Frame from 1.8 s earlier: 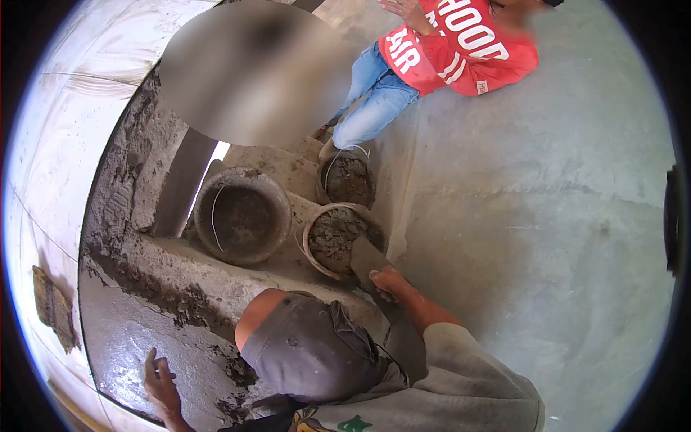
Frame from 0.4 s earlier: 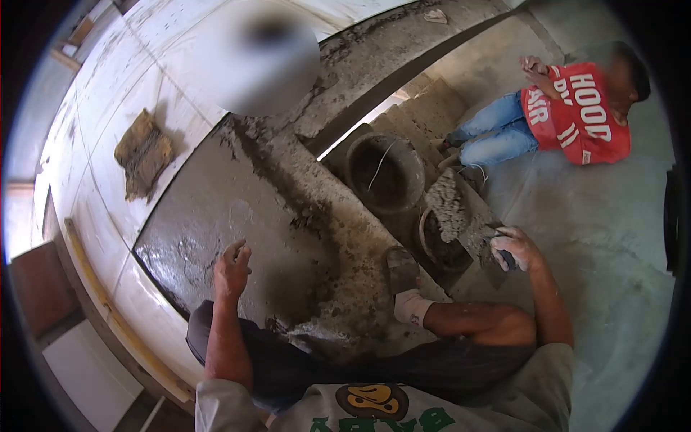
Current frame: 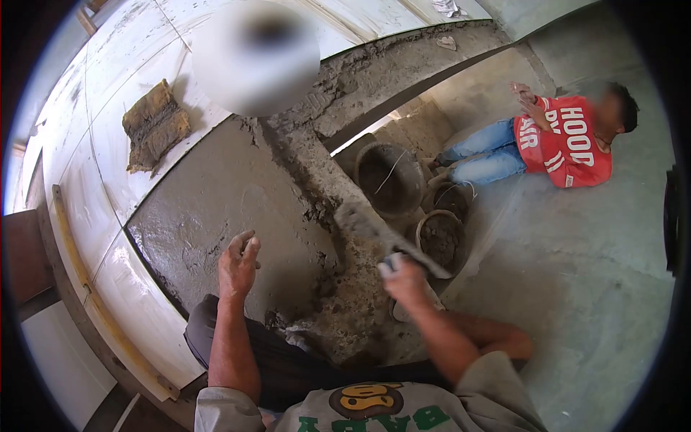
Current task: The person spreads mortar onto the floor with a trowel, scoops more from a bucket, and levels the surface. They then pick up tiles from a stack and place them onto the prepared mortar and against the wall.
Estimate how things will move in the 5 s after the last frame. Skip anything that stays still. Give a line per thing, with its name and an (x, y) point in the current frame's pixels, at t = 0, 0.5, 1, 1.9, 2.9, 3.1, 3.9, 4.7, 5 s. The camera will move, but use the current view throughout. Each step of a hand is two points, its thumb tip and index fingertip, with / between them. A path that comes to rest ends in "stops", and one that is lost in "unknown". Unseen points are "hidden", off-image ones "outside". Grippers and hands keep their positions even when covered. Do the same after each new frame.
rectangular steel trowel: (395, 244) (372, 244) (333, 293) (338, 258) (306, 315) (299, 278) (334, 202) (333, 192) (310, 158)
left hand: (255, 241)/(250, 234) (242, 250)/(239, 245) (241, 257)/(239, 252) (245, 263)/(242, 257) (233, 262)/(231, 256) (234, 263)/(232, 258) (234, 287)/(226, 280) (245, 301)/(232, 285) (237, 326)/(220, 313)
right hand: (381, 268)/(392, 265) (372, 251)/(381, 256) (339, 298)/(351, 299) (346, 260)/(355, 265) (306, 327)/(319, 319) (306, 292)/(320, 283) (337, 188)/(334, 194) (341, 180)/(345, 197) (312, 143)/(314, 160)

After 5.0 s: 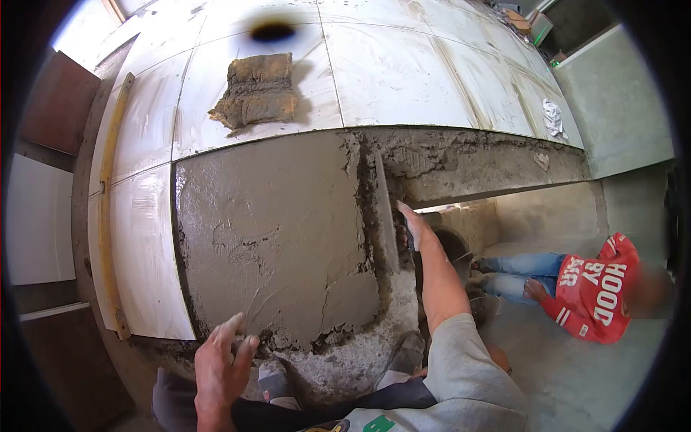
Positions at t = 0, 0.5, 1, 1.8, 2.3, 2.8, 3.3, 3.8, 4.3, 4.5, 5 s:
rectangular steel trowel: (390, 214) (371, 190) (377, 207) (354, 189) (249, 242) (264, 346) (314, 299) (484, 286) (500, 362) (481, 369) (458, 369)
left hand: (251, 343)/(239, 320) (296, 373)/(281, 346) (326, 397)/(312, 362) (286, 426)/(270, 393) outside/(258, 408) outside/(266, 409) outside/(301, 405) (369, 391)/(363, 358) (421, 314)/(416, 297) (417, 327)/(413, 312) (413, 322)/(407, 306)
right hand: (399, 201)/(392, 217) (375, 177)/(380, 195) (383, 203)/(390, 223) (352, 177)/(363, 196) (239, 236)/(259, 230) (261, 358)/(274, 346) (320, 300)/(339, 283) (490, 301)/(494, 307) (489, 369)/(490, 368) (471, 374)/(472, 373) (454, 366)/(452, 375)

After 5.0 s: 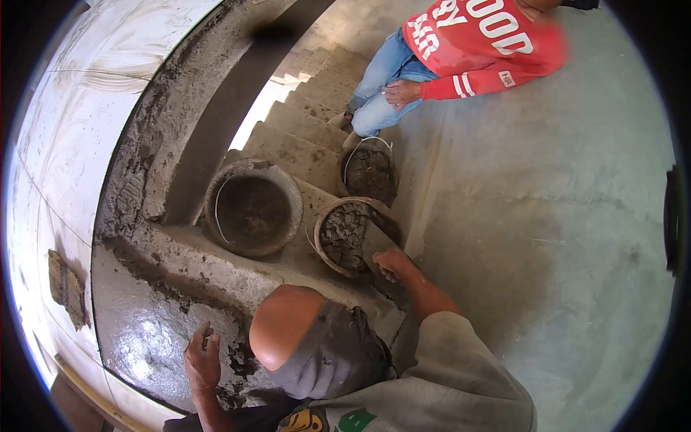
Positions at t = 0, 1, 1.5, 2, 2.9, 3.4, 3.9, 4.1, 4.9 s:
rectangular steel trowel: (384, 259) (171, 274) (175, 400) (181, 411) (172, 406) (176, 403) (172, 408) (177, 406) (148, 385)
left hand: (214, 338)/(206, 325) outside outside outside outside stops
right hand: (376, 261)/(384, 272) (186, 282)/(194, 274) (189, 407)/(182, 396) (189, 417)/(181, 407) (181, 411)/(175, 402) (189, 408)/(182, 400) (183, 413)/(176, 405) (189, 410)/(182, 403) (148, 385)/(141, 372)

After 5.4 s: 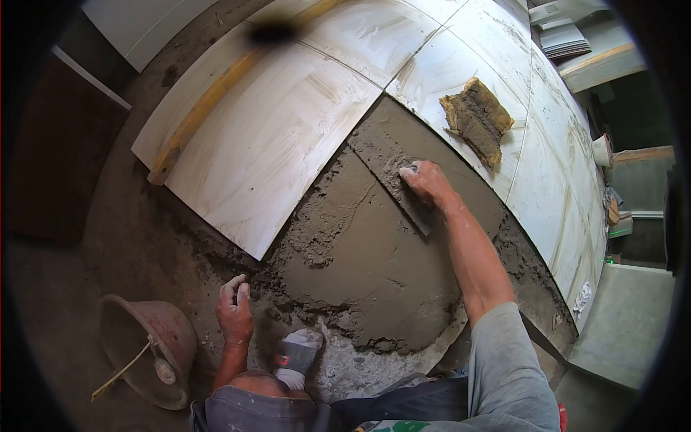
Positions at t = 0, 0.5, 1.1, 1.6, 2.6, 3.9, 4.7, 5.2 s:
rectangular steel trowel: (396, 172) (348, 241) (337, 285) (330, 301) (375, 234) (386, 322) (447, 327) (338, 244)
left hand: (242, 288)/(241, 279) (246, 283)/(244, 275) (240, 278)/(233, 269) (242, 278)/(234, 268) (233, 278)/(226, 268) (242, 277)/(231, 266) (237, 265)/(225, 256) (208, 235)/(199, 220)
right hand: (403, 171)/(413, 179) (361, 244)/(372, 244) (332, 297)/(344, 293) (328, 314)/(341, 307) (375, 233)/(386, 234) (382, 337)/(389, 332) (440, 338)/(446, 339) (314, 268)/(315, 264)

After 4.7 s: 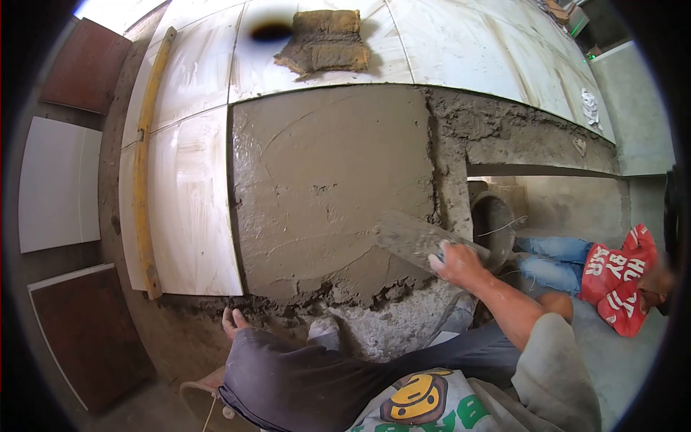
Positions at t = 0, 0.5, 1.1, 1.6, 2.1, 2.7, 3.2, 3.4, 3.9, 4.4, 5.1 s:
rectangular steel trowel: (430, 244) (267, 248) (254, 236) (360, 231) (483, 260) (540, 333) (489, 351) (487, 354) (484, 349) (490, 350) (549, 320)
left hand: (236, 308)/(228, 307) (180, 308)/(175, 302) (169, 310)/(170, 304) (119, 239)/(121, 228) (236, 178)/(241, 168) (323, 160)/(308, 147) (426, 181)/(405, 165) (459, 193)/(438, 175) (492, 207)/(474, 188) (497, 198)/(479, 180) (424, 176)/(409, 166)
right hand: (427, 260)/(440, 255) (262, 278)/(259, 275) (237, 259)/(241, 269) (342, 254)/(343, 265) (464, 277)/(464, 284) (532, 345)/(533, 343) (483, 352)/(478, 356) (481, 351)/(478, 358) (485, 344)/(481, 346) (489, 351)/(484, 353) (552, 337)/(547, 340)

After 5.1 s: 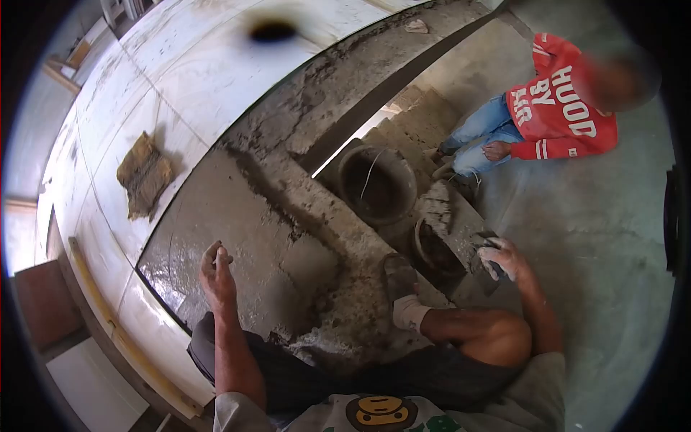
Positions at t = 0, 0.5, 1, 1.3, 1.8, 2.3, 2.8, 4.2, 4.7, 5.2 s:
rectangular steel trowel: (466, 238) (345, 283) (318, 295) (323, 303) (317, 323) (307, 321) (312, 275) (268, 296) (259, 264) (247, 266)
left hand: (221, 249)/(218, 244) (184, 260)/(192, 251) (189, 267)/(196, 259) (188, 272)/(197, 263) (191, 279)/(199, 270) (189, 283)/(197, 274) (188, 285)/(198, 275) (180, 293)/(191, 282) (167, 302)/(178, 290) (159, 326)/(167, 313)
right hand: (482, 252)/(482, 257) (342, 311)/(357, 306) (325, 308)/(341, 307) (332, 319)/(344, 317) (324, 329)/(336, 323) (311, 331)/(324, 327) (320, 292)/(336, 288) (274, 314)/(287, 309) (266, 279)/(277, 268) (255, 278)/(258, 271)

